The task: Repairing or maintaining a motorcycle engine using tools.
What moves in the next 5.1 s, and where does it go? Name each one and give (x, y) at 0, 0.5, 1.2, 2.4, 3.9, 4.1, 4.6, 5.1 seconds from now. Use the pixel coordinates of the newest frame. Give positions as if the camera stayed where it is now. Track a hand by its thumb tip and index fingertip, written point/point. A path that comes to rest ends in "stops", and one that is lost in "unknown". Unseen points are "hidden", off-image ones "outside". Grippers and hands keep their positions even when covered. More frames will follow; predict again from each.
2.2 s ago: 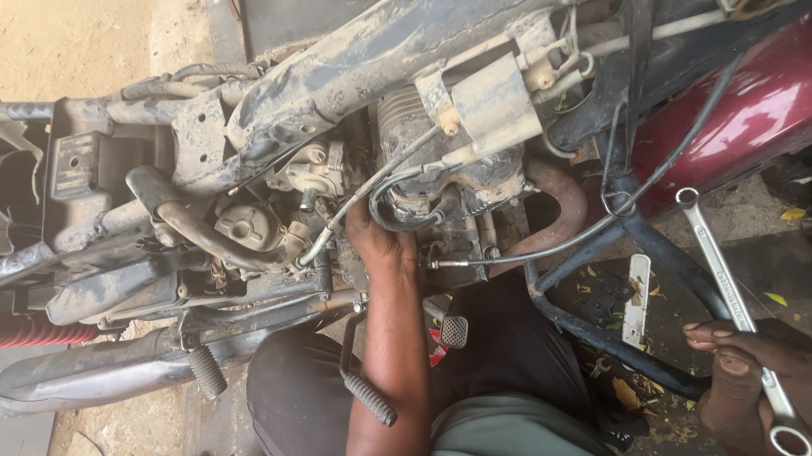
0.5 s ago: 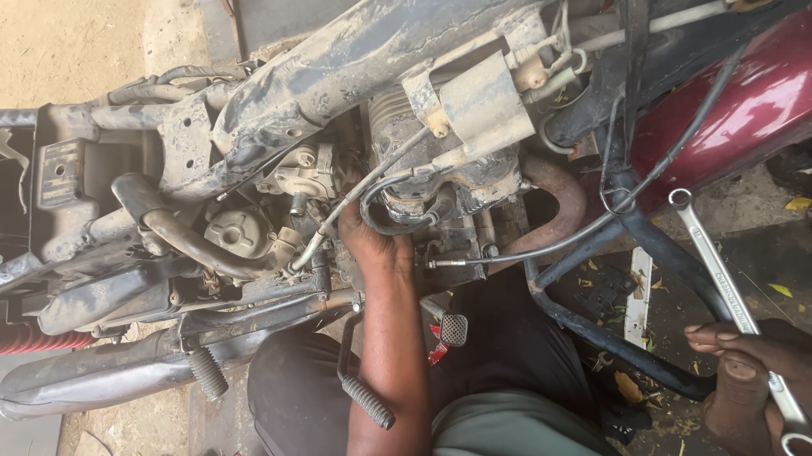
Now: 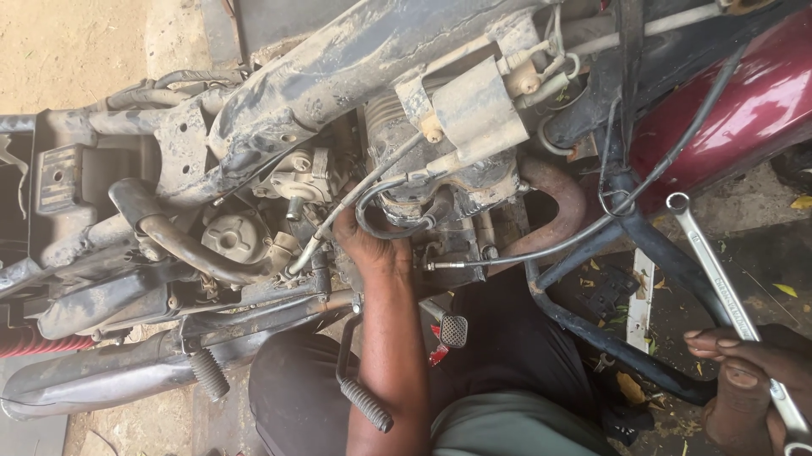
silver ring spanner: (741, 319) (741, 321) (740, 321) (693, 351) (365, 279) (348, 267) (363, 270) (354, 270)
left hand: (350, 192)/(361, 174) (351, 192)/(363, 176) (346, 193)/(360, 177) (364, 200)/(354, 174) (371, 215)/(376, 209) (370, 221)/(382, 219) (374, 216)/(376, 214) (373, 215)/(374, 207)
right hand: (758, 397)/(721, 340) (779, 432)/(727, 352) (758, 413)/(718, 344) (689, 373)/(692, 364) (360, 307)/(367, 297) (328, 283)/(343, 273) (355, 306)/(367, 296) (341, 281)/(347, 271)

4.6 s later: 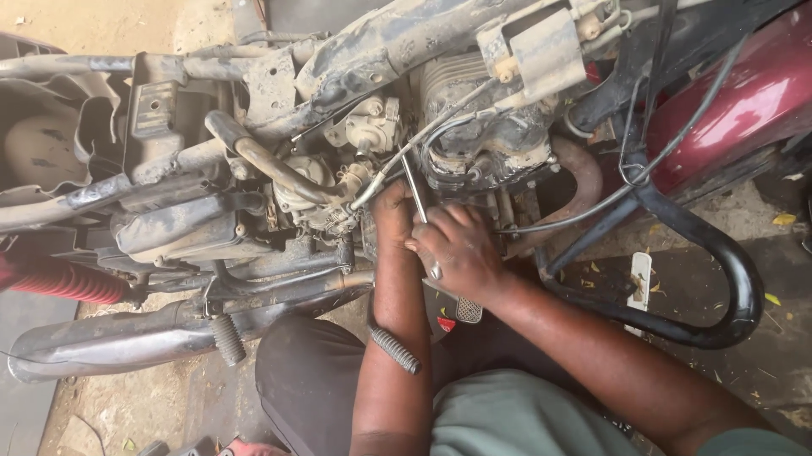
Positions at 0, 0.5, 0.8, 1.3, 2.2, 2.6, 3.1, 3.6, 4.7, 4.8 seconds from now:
silver ring spanner: (419, 208) (425, 189) (422, 209) (423, 209) (422, 213) (423, 203) (429, 200) (431, 192) (418, 212) (416, 213)
left hand: (410, 186)/(413, 184) (410, 185)/(412, 178) (409, 187)/(414, 183) (410, 187)/(413, 185) (405, 190)/(409, 178) (404, 191)/(411, 181) (401, 191)/(408, 180) (394, 192)/(411, 186) (411, 189)/(412, 185) (407, 190)/(410, 187)
right hand: (409, 240)/(419, 232) (413, 198)/(419, 190) (415, 249)/(423, 240) (408, 232)/(418, 222) (412, 243)/(422, 233) (410, 207)/(418, 197) (416, 208)/(425, 195) (413, 195)/(425, 185) (400, 248)/(419, 250) (400, 241)/(421, 246)

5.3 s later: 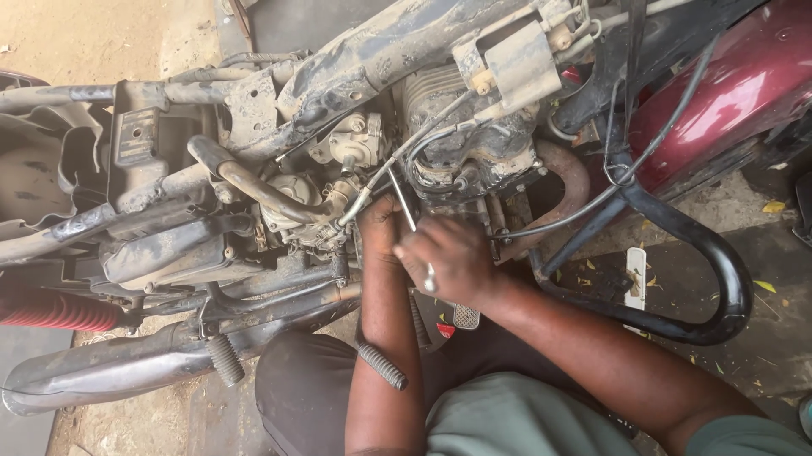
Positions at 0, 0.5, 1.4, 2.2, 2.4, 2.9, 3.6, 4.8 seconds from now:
silver ring spanner: (410, 222) (413, 202) (408, 224) (409, 216) (411, 225) stops
left hand: (401, 202)/(401, 190) (394, 202)/(407, 196) (399, 202)/(404, 194) (386, 207)/(409, 207) (398, 206)/(407, 199) (399, 203)/(405, 199) (394, 207)/(404, 204) (393, 205)/(405, 207)
right hand: (402, 245)/(412, 240) (399, 209)/(408, 205) (391, 242)/(405, 231) (388, 221)/(398, 214) (396, 243)/(404, 234) (399, 238)/(407, 230) (401, 246)/(407, 237) (404, 249)/(413, 237)

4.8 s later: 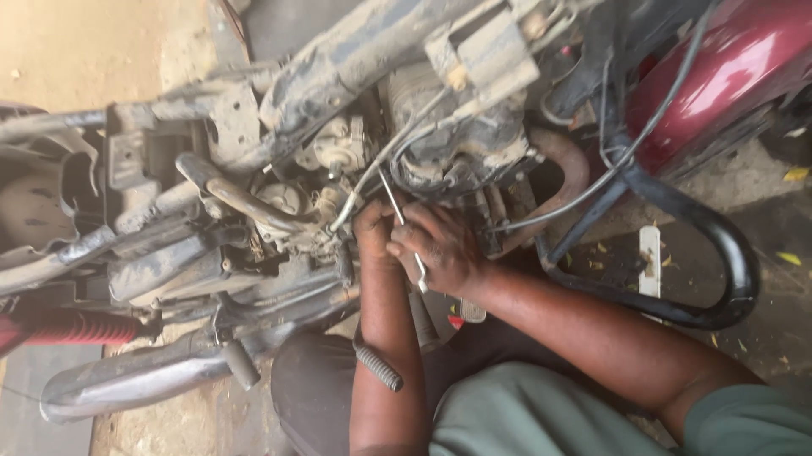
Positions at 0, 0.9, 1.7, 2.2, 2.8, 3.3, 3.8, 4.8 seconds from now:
silver ring spanner: (401, 222) (395, 226) (404, 214) (408, 212) (415, 232) (404, 226) (411, 237) (408, 220)
left hand: (385, 201)/(397, 202) (379, 206)/(397, 200) (393, 197)/(401, 198) (398, 202)/(402, 198) (375, 191)/(383, 179) (379, 182)/(381, 183) stops
right hand: (392, 245)/(401, 233) (381, 235)/(391, 223) (387, 218)/(397, 220) (392, 221)/(403, 219) (418, 255)/(424, 256) (391, 234)/(404, 234) (418, 271)/(418, 261) (392, 235)/(406, 229)

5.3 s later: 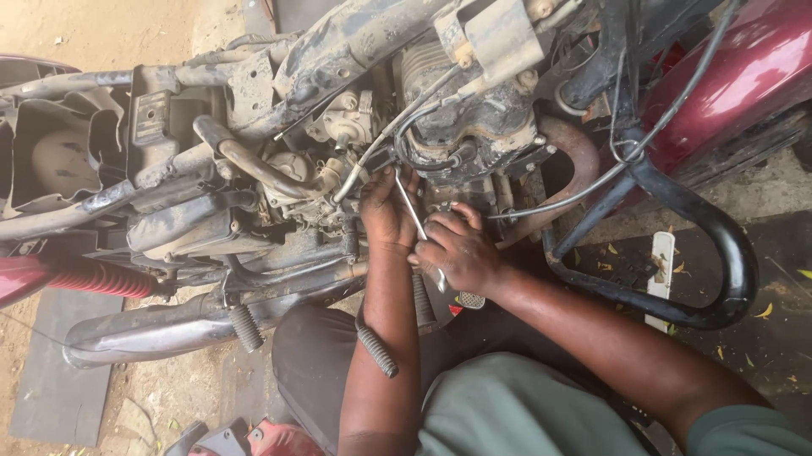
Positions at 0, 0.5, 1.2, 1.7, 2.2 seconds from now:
silver ring spanner: (419, 225) (414, 221) (415, 217) (398, 215) (402, 223)
right hand: (413, 260)/(421, 249) (401, 242)/(411, 234) (410, 261)/(420, 246) (383, 223)/(393, 216) (379, 238)/(396, 233)

